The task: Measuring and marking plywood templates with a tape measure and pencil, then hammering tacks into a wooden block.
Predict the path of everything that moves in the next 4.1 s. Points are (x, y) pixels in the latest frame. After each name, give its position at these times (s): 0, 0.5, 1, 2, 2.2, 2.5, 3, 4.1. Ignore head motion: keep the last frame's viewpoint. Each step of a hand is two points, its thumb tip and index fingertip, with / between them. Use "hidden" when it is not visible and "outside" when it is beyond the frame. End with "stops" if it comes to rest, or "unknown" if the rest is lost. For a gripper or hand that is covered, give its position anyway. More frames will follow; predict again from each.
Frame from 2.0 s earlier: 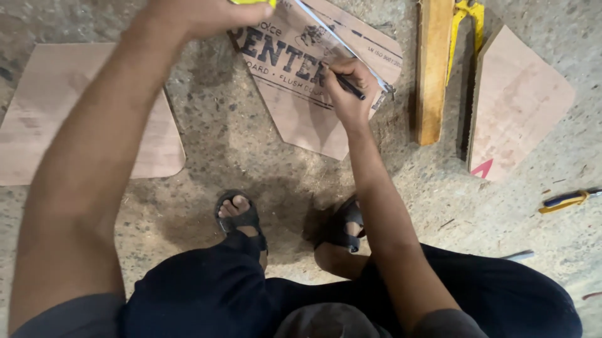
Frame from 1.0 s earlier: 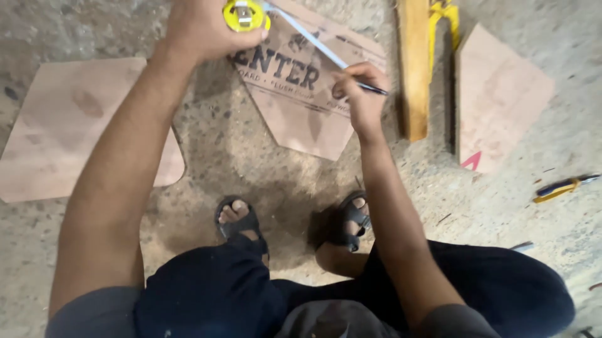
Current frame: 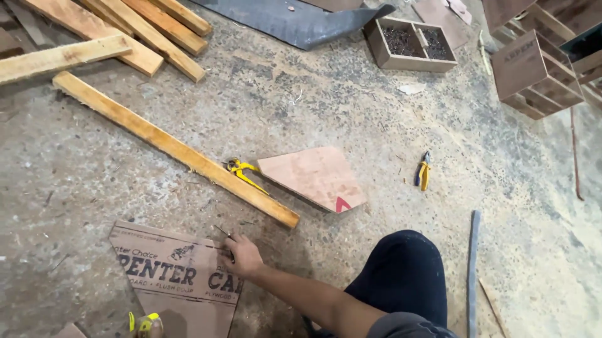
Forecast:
yellow tape measure: (147, 325) (146, 317) (171, 316) (188, 304) (186, 305) (181, 309) (181, 308) outside
black pen: (224, 233) (229, 245) (224, 237) (212, 221) (205, 228) (201, 228) (200, 271) (221, 222)
printed plywood template: (179, 280) (179, 280) (164, 264) (178, 257) stops
left hand: (159, 304)/(152, 304) (147, 312)/(143, 320) (182, 319)/(168, 314) (203, 299)/(182, 280) (200, 299)/(179, 281) (197, 300)/(175, 284) (195, 303)/(172, 297) (160, 337)/(129, 337)
right hand: (222, 260)/(223, 248) (221, 252)/(224, 242) (215, 233)/(211, 233) (192, 226)/(191, 224) (188, 228)/(187, 226) (185, 226)/(184, 225) (186, 274)/(180, 272) (204, 226)/(199, 226)

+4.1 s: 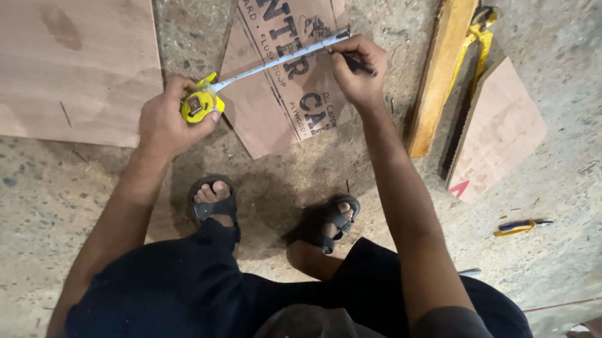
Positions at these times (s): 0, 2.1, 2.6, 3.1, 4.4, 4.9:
yellow tape measure: (200, 105) (240, 179) stops
black pen: (357, 65) hidden (558, 107) (336, 173) (330, 158) (332, 156)
right hand: (337, 51)/(334, 45) outside (531, 138)/(501, 138) (337, 190)/(338, 188) (328, 181)/(329, 183) (328, 179)/(330, 181)

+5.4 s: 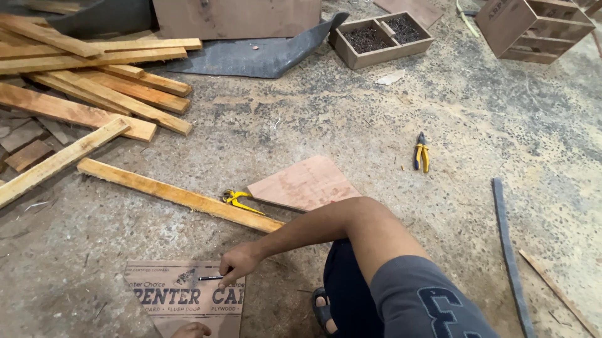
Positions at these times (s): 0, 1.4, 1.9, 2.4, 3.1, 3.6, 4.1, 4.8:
black pen: (211, 278) hidden hidden hidden hidden hidden outside (205, 275)
right hand: (222, 289)/(236, 284) (227, 278)/(228, 278) (235, 273)/(240, 274) (238, 283)/(235, 281) (216, 262)/(212, 251) outside outside outside

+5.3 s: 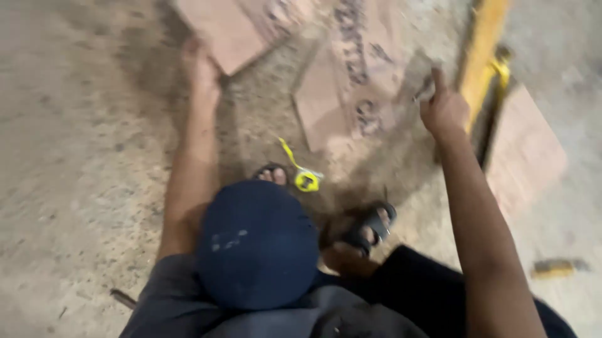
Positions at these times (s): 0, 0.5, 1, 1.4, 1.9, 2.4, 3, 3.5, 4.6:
yellow tape measure: (307, 181) (307, 181) (307, 181) (307, 181) (307, 181) (307, 181) (366, 275) (346, 164) (440, 168)
black pen: (423, 91) (409, 142) stops
printed plywood template: (350, 70) (350, 70) (344, 131) (376, 97) (361, 67) stops
printed plywood template: (240, 23) (216, 122) stops
plywood template with red mark: (525, 150) (525, 150) (525, 150) (525, 150) (532, 191) outside (384, 301) stops
left hand: (202, 37)/(202, 35) (229, 84)/(231, 95) (298, 206)/(302, 173) (333, 165)/(331, 145) (321, 147)/(311, 134) (348, 168)/(337, 159) (350, 179)/(336, 165) (293, 125)/(282, 111) (269, 259)/(270, 258)
right hand: (424, 101)/(433, 72) (371, 124)/(380, 122) (427, 137)/(441, 123) (513, 178)/(522, 172) (497, 229)/(505, 238) outside/(594, 191) (435, 176)/(454, 167) (364, 187)/(363, 177) unknown

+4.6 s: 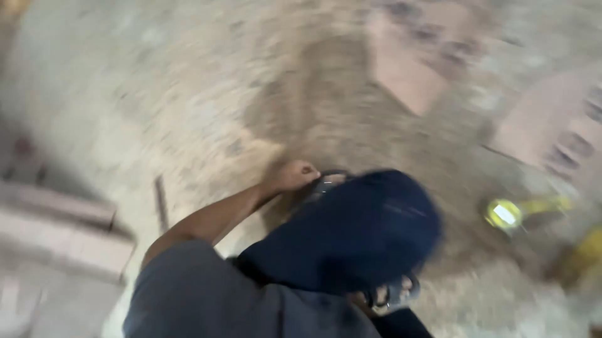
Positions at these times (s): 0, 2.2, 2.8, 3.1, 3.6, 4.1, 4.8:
printed plywood template: (423, 47) (423, 47) (423, 47) outside (368, 12) outside outside
wooden-handled hammer: (161, 205) (234, 161) (396, 24) outside (394, 2) (373, 34) (387, 37)
bunch of small tacks: hidden hidden hidden hidden hidden (361, 111) (358, 96)
left hand: (315, 175)/(313, 177) (230, 180)/(224, 183) (303, 2)/outside (329, 4)/outside (343, 15)/outside (372, 70)/(384, 80) (370, 98)/(379, 95)

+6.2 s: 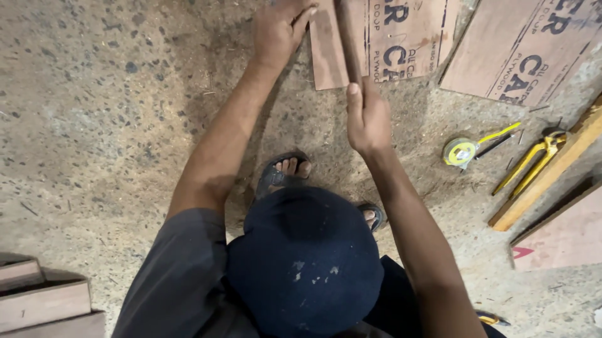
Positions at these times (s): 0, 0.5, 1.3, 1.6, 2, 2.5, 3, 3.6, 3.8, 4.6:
printed plywood template: (384, 30) (384, 30) (384, 30) (384, 30) (384, 30) (384, 30) (384, 30) (372, 14) (367, 8) (319, 4)
wooden-handled hammer: (349, 52) (342, 61) (361, 61) (383, 56) (368, 58) (354, 66) (366, 63) (370, 84) (385, 92) (392, 59)
bunch of small tacks: hidden hidden (330, 88) (331, 79) (311, 33) (309, 25) hidden hidden hidden hidden
left hand: (318, 10)/(315, 2) (317, 9)/outside (324, 44)/(339, 47) (338, 63)/(342, 66) (328, 23)/(328, 10) (329, 14)/(326, 5) (338, 5)/outside (315, 13)/(313, 1) (314, 40)/(311, 29) (296, 54)/(303, 61)
right hand: (352, 85)/(348, 91) (350, 89)/(349, 90) (339, 93)/(339, 99) (359, 86)/(360, 98) (351, 86)/(352, 96) (350, 95)/(346, 105) (365, 92)/(353, 101) (367, 108)/(354, 123) (374, 113)/(363, 124) (360, 84)/(368, 85)

